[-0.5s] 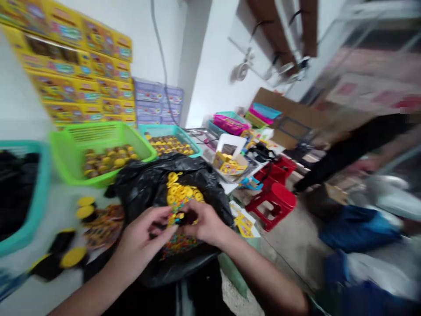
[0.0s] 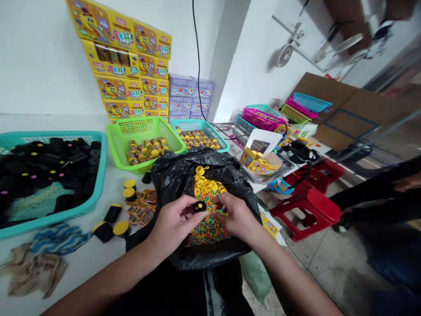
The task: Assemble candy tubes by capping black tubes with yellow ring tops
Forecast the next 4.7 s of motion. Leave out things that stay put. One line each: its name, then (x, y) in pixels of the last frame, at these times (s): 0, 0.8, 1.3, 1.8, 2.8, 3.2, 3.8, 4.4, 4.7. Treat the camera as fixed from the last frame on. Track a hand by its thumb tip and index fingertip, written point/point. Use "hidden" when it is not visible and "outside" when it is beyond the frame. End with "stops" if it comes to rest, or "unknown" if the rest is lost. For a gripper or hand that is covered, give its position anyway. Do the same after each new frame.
black tube with yellow dot: (199, 207) (198, 217) (198, 217) (193, 216) hidden hidden (200, 209) hidden hidden
yellow ring top: hidden hidden (211, 185) (205, 220) (207, 213) (208, 209) (207, 205) (208, 209) (209, 210)
left hand: (207, 215)/(204, 209) (205, 223)/(201, 214) (205, 224)/(200, 219) (206, 222)/(199, 214) (205, 205)/(204, 211) (208, 202)/(204, 211) (211, 212)/(205, 211) (207, 203)/(203, 212) (208, 206)/(203, 214)
right hand: (214, 212)/(212, 205) (219, 199)/(220, 199) (214, 188)/(214, 190) (211, 213)/(210, 210) (205, 204)/(207, 206) (208, 199)/(208, 205) (206, 198)/(203, 204) (204, 200)/(201, 206) (205, 202)/(207, 204)

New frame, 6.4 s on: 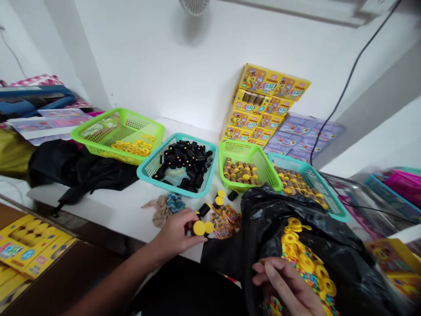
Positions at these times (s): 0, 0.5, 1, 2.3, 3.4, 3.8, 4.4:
yellow ring top: (199, 228) (199, 221) stops
black tube with yellow dot: hidden hidden hidden (285, 294) (294, 276) (297, 285) (291, 279)
yellow ring top: hidden hidden hidden hidden hidden (318, 293) (309, 290)
left hand: (206, 239)/(198, 230) (206, 224)/(197, 215) (188, 177)/(188, 178) (289, 275)/(283, 270) (309, 300)/(302, 279) outside/(308, 299) (317, 314)/(294, 291)

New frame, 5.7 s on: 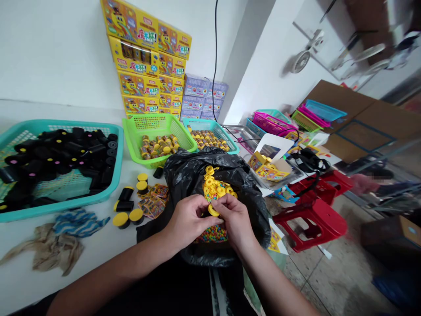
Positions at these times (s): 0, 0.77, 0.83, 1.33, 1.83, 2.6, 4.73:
black tube with yellow dot: (205, 212) (205, 212) (207, 211) (218, 218) (209, 214) hidden hidden
yellow ring top: (214, 210) (213, 210) (215, 209) (220, 210) (210, 206) (204, 214) hidden
left hand: (220, 218)/(210, 215) (221, 219)/(211, 213) (219, 214)/(211, 211) (217, 204)/(212, 213) (210, 200)/(205, 214) (210, 215)/(204, 217) (178, 214)/(172, 213)
right hand: (213, 200)/(219, 208) (214, 199)/(213, 210) (216, 198)/(215, 208) (218, 197)/(218, 205) (221, 208)/(214, 203) (205, 212)/(208, 207) (183, 226)/(186, 208)

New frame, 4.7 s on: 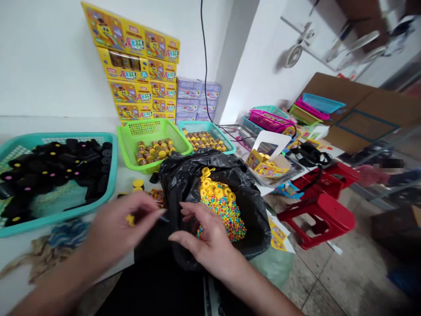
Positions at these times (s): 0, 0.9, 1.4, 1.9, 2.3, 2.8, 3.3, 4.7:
black tube with pink dot: (162, 220) (215, 209) (201, 212) (201, 210) (203, 214) (200, 211) (199, 212) hidden
yellow ring top: hidden hidden hidden hidden hidden hidden (214, 198) (209, 214)
left hand: (169, 219)/(164, 218) (202, 210)/(202, 207) (206, 218)/(204, 213) (208, 216)/(205, 206) (212, 220)/(211, 210) (209, 217)/(206, 208) (208, 219)/(206, 210) (209, 203)/(206, 212)
right hand: (175, 230)/(178, 212) (213, 217)/(212, 210) (213, 215)/(211, 208) (223, 189)/(219, 187) (221, 192)/(216, 191) (217, 200)/(216, 202) (211, 205)/(210, 200) (208, 201)/(209, 209)

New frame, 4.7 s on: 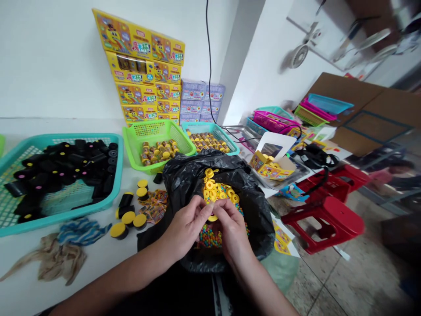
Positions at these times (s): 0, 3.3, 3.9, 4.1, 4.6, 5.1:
yellow ring top: (212, 216) hidden (219, 216) (222, 215) stops
left hand: (213, 206)/(210, 215) (74, 240)/(78, 232) (156, 207)/(148, 208) (159, 208)/(153, 209) (156, 203)/(155, 201) (157, 197)/(153, 199)

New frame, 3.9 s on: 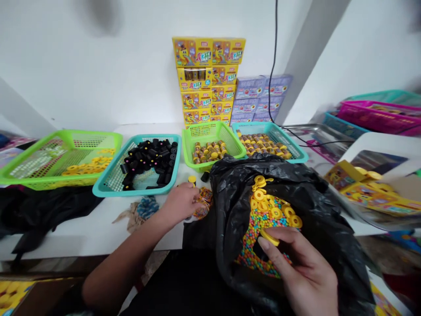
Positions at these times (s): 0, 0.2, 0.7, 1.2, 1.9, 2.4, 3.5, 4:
black tube with pink dot: (262, 249) (266, 249) (267, 250) (266, 247) (254, 248) (254, 249) hidden hidden
yellow ring top: (270, 237) (274, 237) (275, 238) (274, 236) (259, 235) (259, 236) hidden hidden
colorful printed label: hidden hidden (204, 198) (202, 195) (203, 199) (200, 198) (254, 230) hidden
left hand: (201, 204)/(194, 202) (202, 205)/(197, 204) (200, 199)/(200, 197) (202, 194)/(198, 195) (204, 193)/(207, 193) (202, 192)/(203, 189) unknown
right hand: (263, 240)/(266, 235) (266, 241)/(269, 236) (268, 239)/(270, 236) (267, 237)/(268, 232) (254, 237)/(255, 224) (251, 235)/(250, 223) (254, 249)/(256, 237) unknown

